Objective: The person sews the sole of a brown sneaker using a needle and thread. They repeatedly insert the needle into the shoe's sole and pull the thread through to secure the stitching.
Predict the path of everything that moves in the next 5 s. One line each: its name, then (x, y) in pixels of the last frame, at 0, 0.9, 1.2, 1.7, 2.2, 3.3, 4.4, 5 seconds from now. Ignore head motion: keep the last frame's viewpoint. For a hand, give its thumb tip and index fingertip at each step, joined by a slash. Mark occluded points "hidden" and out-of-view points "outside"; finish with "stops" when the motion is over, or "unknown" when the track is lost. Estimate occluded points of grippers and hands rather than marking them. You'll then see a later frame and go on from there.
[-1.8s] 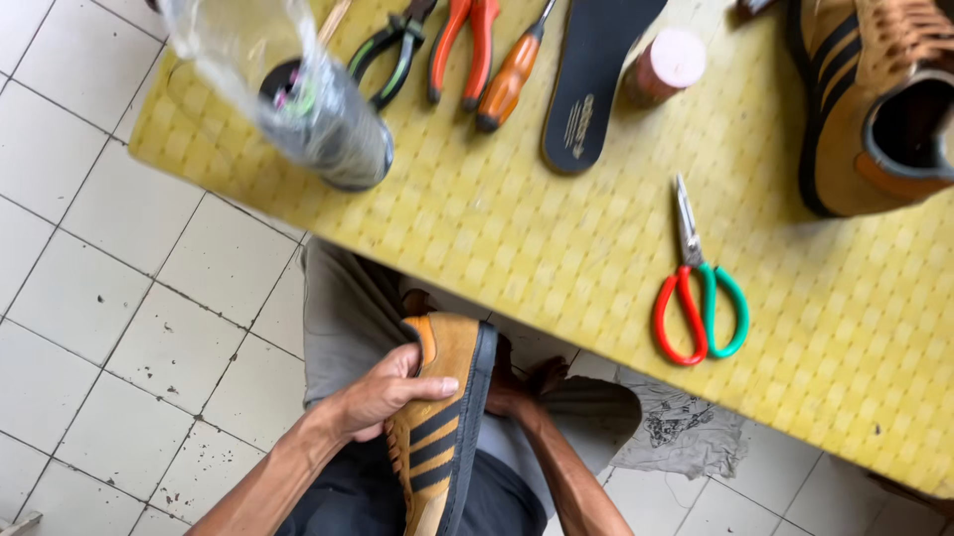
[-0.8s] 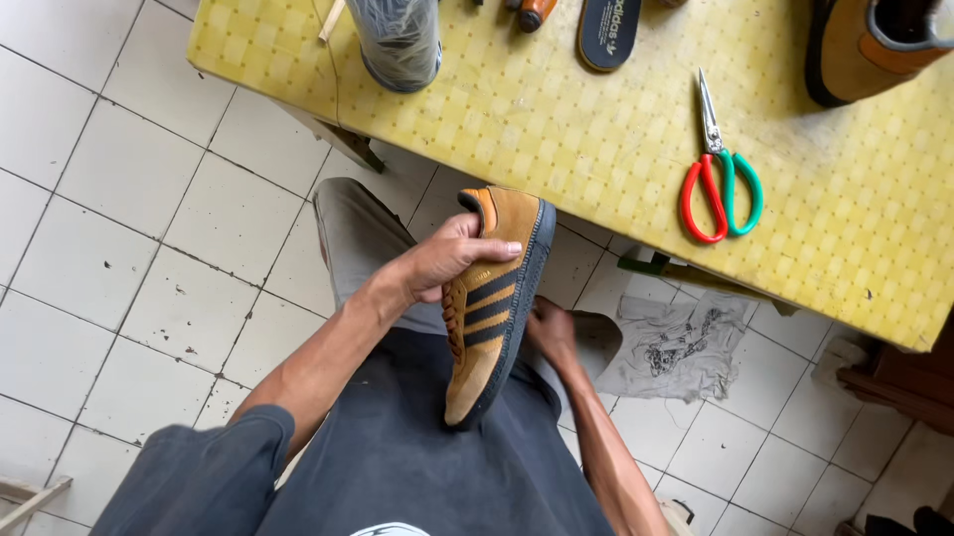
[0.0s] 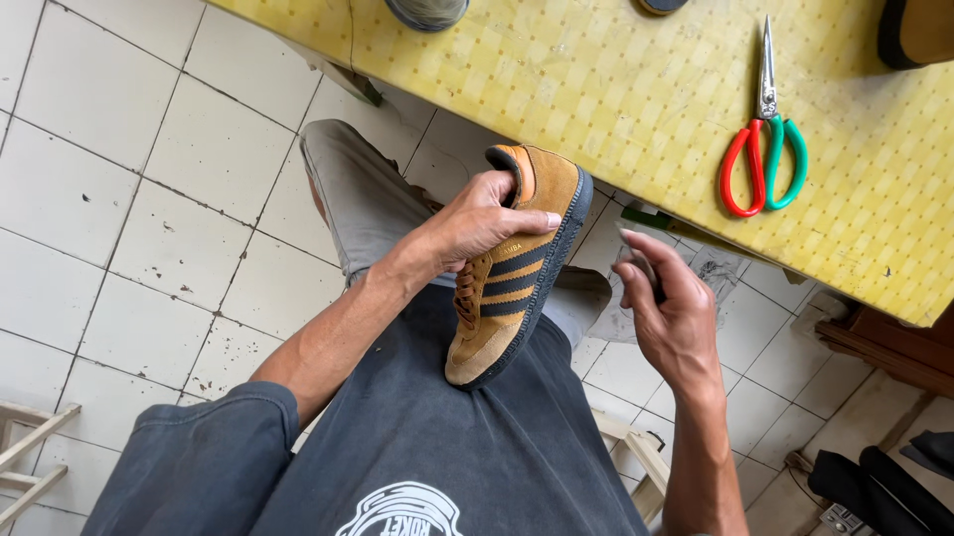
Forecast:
sewing awl with dark handle: (641, 268) (613, 238) (615, 237) (618, 229) (617, 231) (606, 229) (606, 220) (617, 224)
thin dark thread: (352, 37) (352, 37) (352, 37) (352, 37) (352, 37) (352, 37) (352, 37) (412, 116)
left hand: (561, 227)/(564, 204) (559, 220)/(561, 197) (558, 217)/(561, 196) (554, 215)/(562, 201) (554, 215)/(563, 198) (564, 222)/(551, 216) (522, 213)/(490, 230) (459, 161)/(464, 168)
right hand: (626, 267)/(628, 232) (605, 239)/(586, 216) (604, 248)/(593, 222) (607, 234)/(592, 216) (610, 239)/(594, 219) (597, 225)/(593, 226) (589, 220)/(595, 206) (594, 226)/(597, 213)

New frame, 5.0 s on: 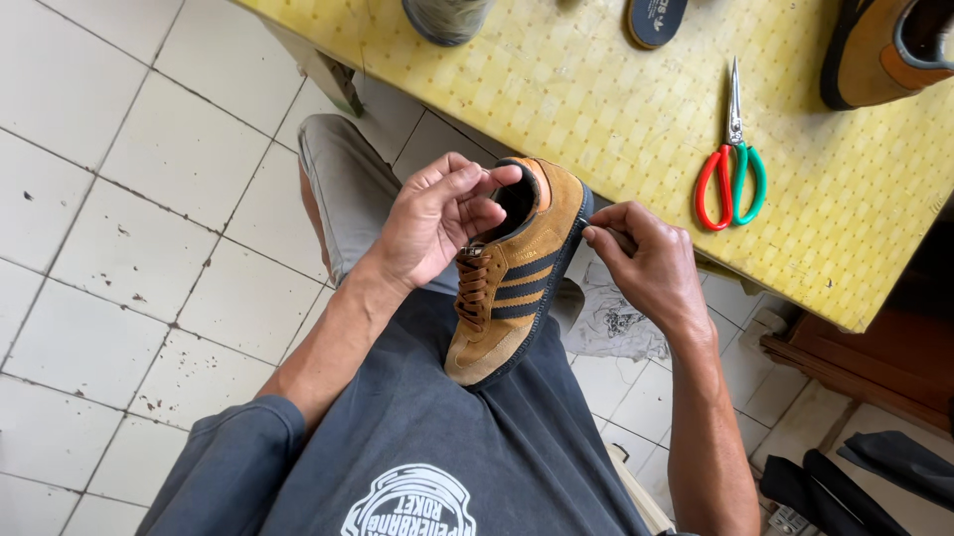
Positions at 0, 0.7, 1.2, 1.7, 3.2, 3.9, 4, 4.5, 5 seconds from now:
brown sneaker with black stripes: (516, 271) (519, 275) (526, 275) (528, 274) (582, 223) (533, 274) (537, 267) (522, 267) (526, 263)
sewing awl with dark handle: (611, 235) (600, 232) (605, 231) (621, 244) (685, 243) (643, 241) (649, 236) (627, 236) (633, 240)
thin dark thread: (432, 127) (409, 144) (421, 135) (426, 137) (679, 205) (625, 216) (631, 208) (607, 211) (615, 213)
left hand: (474, 170)/(478, 177) (540, 215)/(554, 213) (543, 225)/(577, 215) (545, 228)/(569, 228) (626, 180)/(569, 204) (584, 190)/(548, 231) (579, 190)/(545, 232) (561, 189)/(532, 224) (557, 204)/(536, 237)
right hand: (591, 236)/(593, 224) (590, 236)/(599, 226) (593, 237)/(602, 227) (592, 239)/(607, 228) (687, 227)/(692, 194) (643, 224)/(638, 204) (650, 217)/(646, 196) (628, 217)/(623, 197) (633, 226)/(632, 201)

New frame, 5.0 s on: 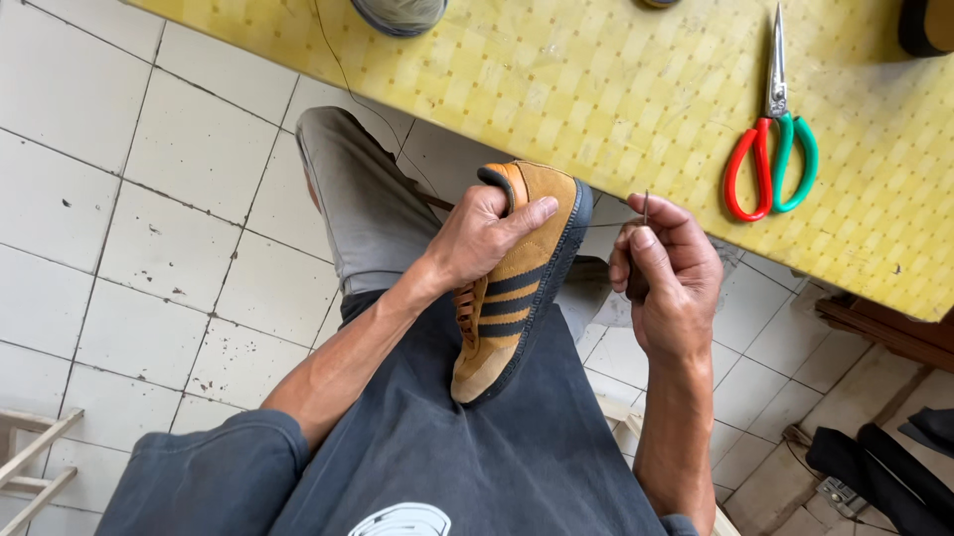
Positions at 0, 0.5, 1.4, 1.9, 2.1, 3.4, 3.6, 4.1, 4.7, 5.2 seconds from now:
sewing awl with dark handle: (641, 247) (627, 271) (618, 289) (602, 275) (598, 277) hidden hidden (615, 262) (615, 254) (638, 267)
thin dark thread: (613, 225) (599, 245) (590, 255) (595, 247) (592, 249) (422, 152) (380, 131) (422, 159) (430, 151) (460, 221)
left hand: (549, 210)/(528, 246) (560, 197)/(496, 239) (547, 247)/(537, 205) (547, 243)/(537, 209) (544, 244)/(536, 210) (523, 256)/(489, 245) (448, 208)/(447, 229) (485, 210)/(498, 208) (507, 219)/(493, 213) (466, 198)/(450, 222)
right hand: (640, 232)/(639, 200) (594, 263)/(620, 209) (593, 285)/(600, 267) (598, 277)/(603, 262) (596, 284)/(599, 265) (759, 424)/(759, 417) (634, 334)/(636, 325) (620, 232)/(597, 228) (576, 254)/(589, 236) (605, 271)/(601, 243)

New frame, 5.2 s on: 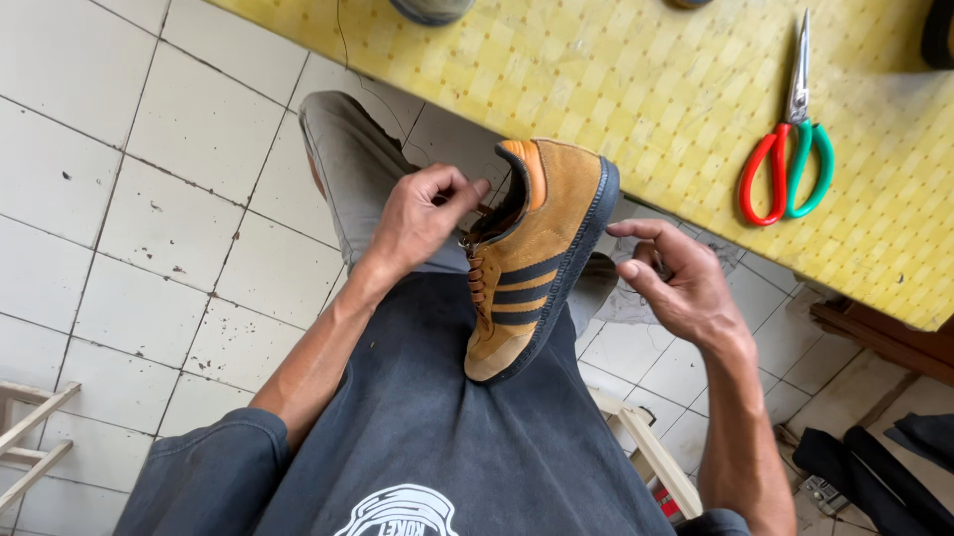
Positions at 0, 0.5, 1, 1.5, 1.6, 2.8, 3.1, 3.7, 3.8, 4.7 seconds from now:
brown sneaker with black stripes: (537, 261) (540, 259) (537, 256) (537, 262) (539, 261) (543, 285) stops
sewing awl with dark handle: (656, 262) (685, 194) (694, 255) (652, 249) (647, 246) (656, 262) (663, 262) (666, 264) (663, 271) (657, 249)
thin dark thread: (480, 208) (485, 208) (631, 219) (640, 237) (638, 240) (549, 263) (545, 240) (549, 244) (548, 243) (545, 211)
left hand: (487, 185)/(469, 208) (469, 143)/(471, 180) (469, 139)/(472, 174) (518, 197)/(506, 202) (542, 238)/(519, 221) (517, 235)/(506, 235) (502, 237)/(493, 235) (503, 232)/(494, 237) (504, 230)/(490, 236) (462, 134)/(470, 166)
right hand: (622, 265)/(619, 236) (617, 195)/(632, 184) (649, 257)/(655, 247) (616, 252)/(631, 192) (610, 254)/(620, 205) (629, 273)/(628, 257) (621, 269)/(637, 233) (635, 256)/(638, 253) (636, 265)/(639, 257) (625, 228)/(630, 221)

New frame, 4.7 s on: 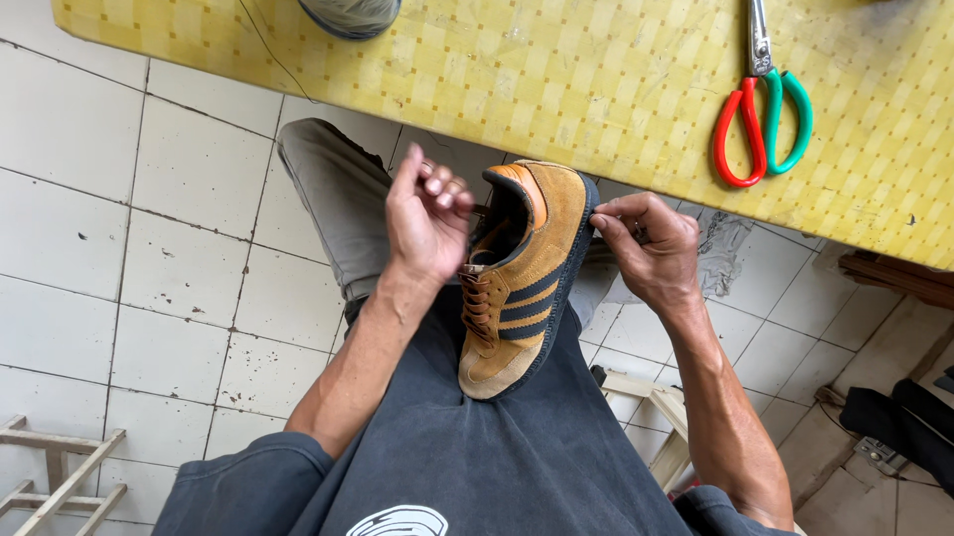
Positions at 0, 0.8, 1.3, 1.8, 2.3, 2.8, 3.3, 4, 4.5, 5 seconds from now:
brown sneaker with black stripes: (523, 278) (509, 278) (510, 282) (517, 309) (518, 350) (504, 287) (491, 287) (473, 265) (469, 261) (465, 258)
sewing awl with dark handle: (629, 231) (601, 233) (616, 230) (642, 273) (609, 307) (621, 329) (633, 318) (617, 248) (579, 232) (578, 226)
thin dark thread: (480, 216) (444, 123) (254, 76) (314, 85) stops
left hand: (415, 146)/(427, 176) (405, 90)/(409, 135) (479, 224)/(478, 215) (556, 244)/(553, 234) (556, 319)/(553, 298) (529, 233)/(527, 216) (519, 220)/(520, 203) (510, 211)/(508, 210) (512, 228)/(514, 199) (511, 228)/(502, 211)
right hand: (594, 214)/(598, 206) (595, 217)/(573, 220) (573, 214)/(573, 210) (611, 260)/(620, 242) (606, 303)/(616, 285) (619, 328)/(633, 311) (619, 324)/(631, 286) (601, 244)/(595, 210) (567, 237)/(549, 212) (582, 236)/(557, 216)

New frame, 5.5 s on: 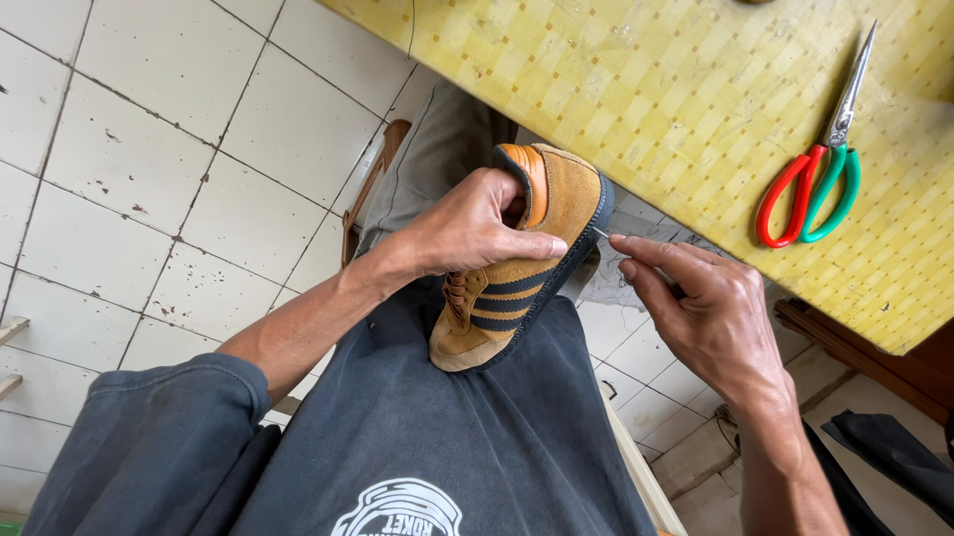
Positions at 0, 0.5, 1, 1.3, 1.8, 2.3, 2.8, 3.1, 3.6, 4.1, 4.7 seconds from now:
brown sneaker with black stripes: (519, 264) (517, 265) (521, 255) (523, 256) (512, 275) (511, 285) (511, 291) (509, 292) (509, 300) (505, 309) (511, 271)
sewing awl with dark handle: (641, 259) (639, 262) (634, 261) (623, 250) (631, 253) (640, 256) (626, 261) (611, 243) (615, 247) (625, 253) (612, 244)
thin dark thread: (411, 37) (411, 37) (411, 37) (411, 37) (411, 37) (484, 231) (418, 104) (401, 46) (378, 42) (367, 49) (605, 242)
left hand: (566, 248)/(571, 222) (571, 249)/(574, 224) (567, 241)/(577, 231) (567, 243)/(577, 226) (563, 243)/(556, 232) (448, 229)/(445, 227) (524, 207)/(529, 204) (561, 223)/(578, 219) (573, 244)/(584, 242) (575, 252)/(590, 259) (462, 144)/(465, 179)
right hand: (627, 267)/(615, 244) (619, 261)/(626, 258) (616, 252)/(616, 247) (615, 244)/(607, 246) (607, 241)/(602, 233) (609, 250)/(612, 236) (607, 261)/(614, 247) (606, 260)/(627, 258) (601, 255)/(625, 250) (596, 257)/(617, 241) (585, 246)/(612, 215)

